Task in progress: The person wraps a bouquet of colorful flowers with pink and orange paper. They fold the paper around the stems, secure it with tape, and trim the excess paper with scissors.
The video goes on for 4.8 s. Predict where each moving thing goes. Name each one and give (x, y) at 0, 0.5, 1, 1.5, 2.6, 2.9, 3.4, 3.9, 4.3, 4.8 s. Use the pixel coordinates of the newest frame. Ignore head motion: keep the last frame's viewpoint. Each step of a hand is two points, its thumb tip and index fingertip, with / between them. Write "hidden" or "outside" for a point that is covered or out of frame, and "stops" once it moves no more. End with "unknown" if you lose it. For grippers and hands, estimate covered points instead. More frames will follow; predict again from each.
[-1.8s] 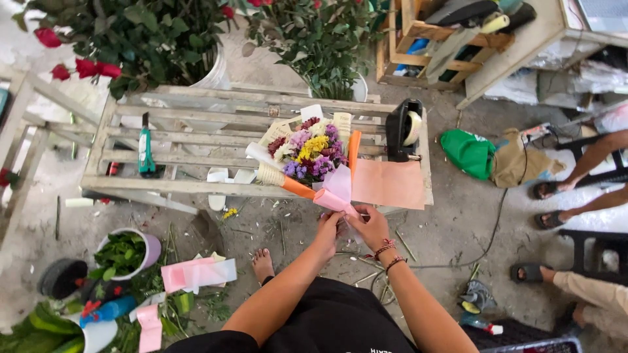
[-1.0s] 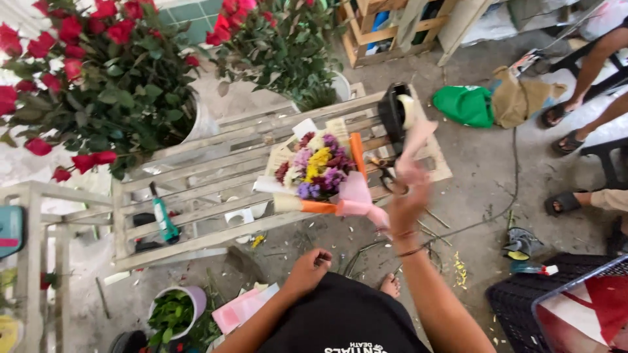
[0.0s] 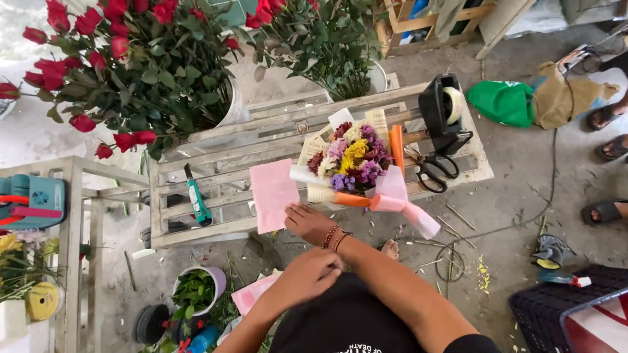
colorful paper-wrapped bouquet: (361, 167) (361, 167) (361, 166) (367, 164) (402, 167) (400, 166) (404, 163) (405, 161) (402, 161) (400, 160)
left hand: (337, 272)/(340, 272) (405, 229)/(414, 207) (417, 193)/(416, 189) (427, 181)/(422, 180) (472, 184)/(463, 166) (468, 181)/(459, 164) (474, 173)/(461, 161) (475, 170)/(463, 167) (473, 170)/(460, 162) (470, 170)/(460, 161)
right hand: (294, 223)/(288, 219) (404, 242)/(403, 237) (421, 212)/(416, 208) (434, 202)/(430, 196) (490, 158)/(480, 154) (462, 126)/(461, 132) (493, 179)/(489, 185) (491, 196)/(484, 199) (462, 190)/(459, 192) (454, 176)/(456, 174)

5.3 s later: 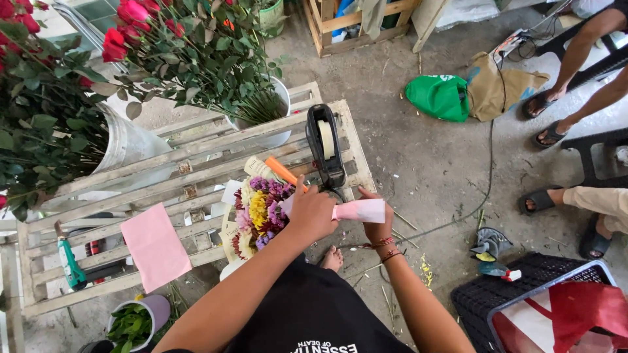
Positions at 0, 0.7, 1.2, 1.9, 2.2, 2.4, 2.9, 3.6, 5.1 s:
colorful paper-wrapped bouquet: (268, 211) (273, 222) (271, 223) (272, 223) (273, 222) (274, 225) (275, 227) (256, 193) (246, 193)
left hand: (336, 223)/(330, 209) (343, 232)/(335, 219) (339, 228)/(331, 215) (338, 230)/(333, 213) (339, 227)/(334, 213) (340, 229)/(334, 212) (333, 255)/(333, 210) (230, 317)/(215, 314) outside/(103, 335)
right hand: (354, 204)/(359, 189) (346, 187)/(337, 181) (344, 209)/(345, 199) (345, 227)/(346, 231) (353, 223)/(355, 219) (375, 223)/(370, 212) (347, 245)/(352, 232) (305, 277)/(303, 262) (252, 307)/(257, 290)

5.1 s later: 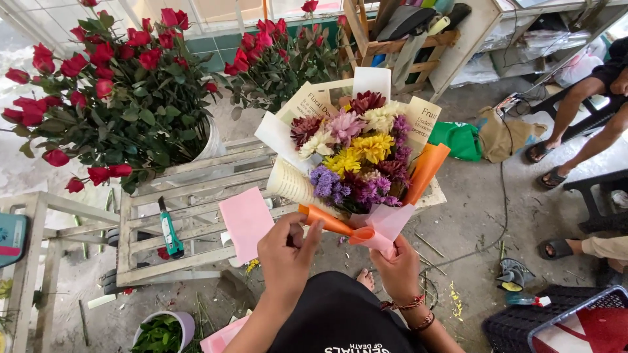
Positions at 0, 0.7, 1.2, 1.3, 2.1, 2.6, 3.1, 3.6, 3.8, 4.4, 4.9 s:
colorful paper-wrapped bouquet: (359, 165) (370, 156) (364, 154) (361, 154) (313, 170) (301, 180) stops
pink paper sheet: (247, 225) (247, 225) (247, 225) (247, 225) (249, 224) (245, 263) (281, 253) (353, 270) (365, 280) (348, 305) (389, 309)
left hand: (318, 224)/(311, 224) (315, 215)/(307, 221) (323, 212)/(305, 201) (330, 217)/(306, 200) (250, 250)/(252, 260) (233, 266)/(221, 263) (288, 267)/(284, 276) (364, 288)/(359, 296) (388, 306)/(377, 312) (345, 318)/(333, 295) (390, 307)/(391, 287)
right hand: (373, 252)/(376, 238) (381, 239)/(387, 223) (384, 234)/(386, 227) (380, 234)/(385, 227) (320, 229)/(326, 225) (310, 241)/(338, 225) (303, 291)/(306, 286) (385, 307)/(385, 308) (409, 305)/(405, 307) (443, 329)/(437, 328) (430, 311)/(417, 299)

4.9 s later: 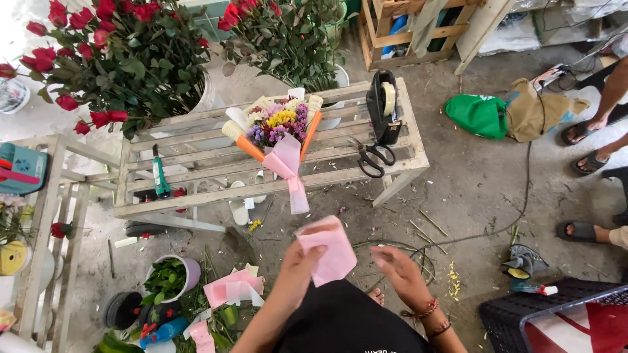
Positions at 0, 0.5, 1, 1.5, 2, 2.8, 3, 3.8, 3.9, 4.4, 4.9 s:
pink paper sheet: (329, 251) (331, 255) (324, 235) (317, 233) (316, 231) (314, 239) (313, 242) (319, 265) (317, 266) (322, 272) (318, 258)
left hand: (324, 246)/(331, 230) (305, 241)/(303, 210) (321, 230)/(319, 242) (314, 224)/(318, 230) (313, 228)/(321, 209) (320, 236)/(310, 206) (321, 248)/(310, 206) (331, 282)/(337, 230) (330, 282)/(335, 231) (336, 285)/(342, 238) (333, 267)/(333, 223)
right hand: (379, 262)/(371, 251) (349, 257)/(345, 240) (335, 245)/(355, 227) (336, 245)/(345, 233) (319, 257)/(327, 228) (327, 267)/(336, 239) (327, 271)/(334, 244) (349, 269)/(330, 269) (344, 271)/(327, 269) (336, 277)/(338, 277) (321, 277)/(330, 260)

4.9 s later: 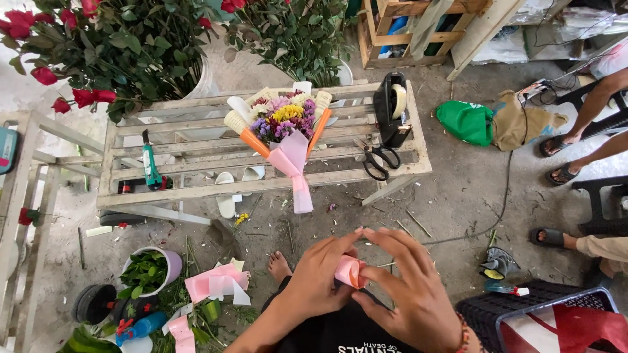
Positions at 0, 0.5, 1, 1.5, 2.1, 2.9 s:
pink paper sheet: (350, 272) (343, 250) (347, 260) (350, 278) (354, 270) (348, 283)
left hand: (356, 278)/(361, 234) (343, 243)/(349, 221) (346, 273)/(357, 223) (352, 288)/(376, 255) (354, 271)/(367, 251) (363, 292)/(369, 239)
right hand: (353, 292)/(361, 273) (365, 260)/(358, 259) (371, 274)/(362, 254) (357, 289)/(354, 277) (355, 288)/(350, 280) (407, 304)/(373, 296)

